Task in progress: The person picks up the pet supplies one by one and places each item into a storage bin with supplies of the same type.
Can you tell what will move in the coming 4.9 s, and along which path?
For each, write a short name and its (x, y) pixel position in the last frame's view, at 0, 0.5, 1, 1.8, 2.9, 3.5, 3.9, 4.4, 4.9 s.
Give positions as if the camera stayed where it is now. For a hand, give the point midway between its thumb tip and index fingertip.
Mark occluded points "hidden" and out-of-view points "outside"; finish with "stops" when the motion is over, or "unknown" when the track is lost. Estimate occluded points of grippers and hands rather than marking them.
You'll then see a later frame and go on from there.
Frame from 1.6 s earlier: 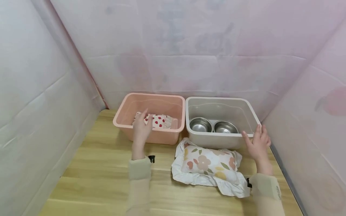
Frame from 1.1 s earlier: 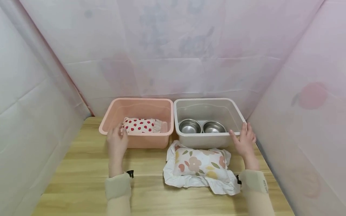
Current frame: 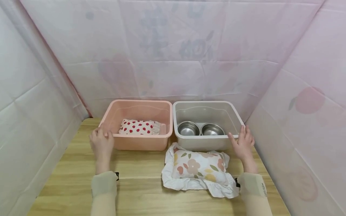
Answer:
right hand: (241, 130) (241, 130) (241, 130) (240, 131) (240, 132) (239, 142) (232, 153) (224, 163) (219, 171)

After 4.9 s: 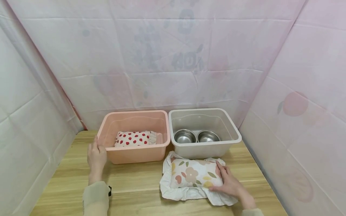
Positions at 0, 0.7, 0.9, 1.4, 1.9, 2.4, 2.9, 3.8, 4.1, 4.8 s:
floral pillow with white ruffles: (197, 176) (197, 175) (197, 175) (196, 174) (195, 175) (195, 175) (194, 175) (191, 175) (190, 175) (188, 174)
right hand: (217, 176) (215, 176) (214, 175) (212, 173) (211, 173) (212, 175) (212, 175) (210, 174) (209, 173) (208, 172)

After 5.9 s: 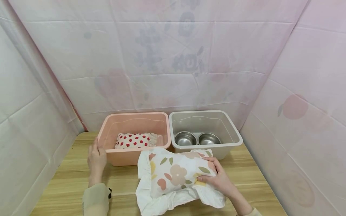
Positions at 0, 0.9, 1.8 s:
floral pillow with white ruffles: (183, 175) (180, 168) (177, 159)
right hand: (205, 171) (203, 164) (201, 157)

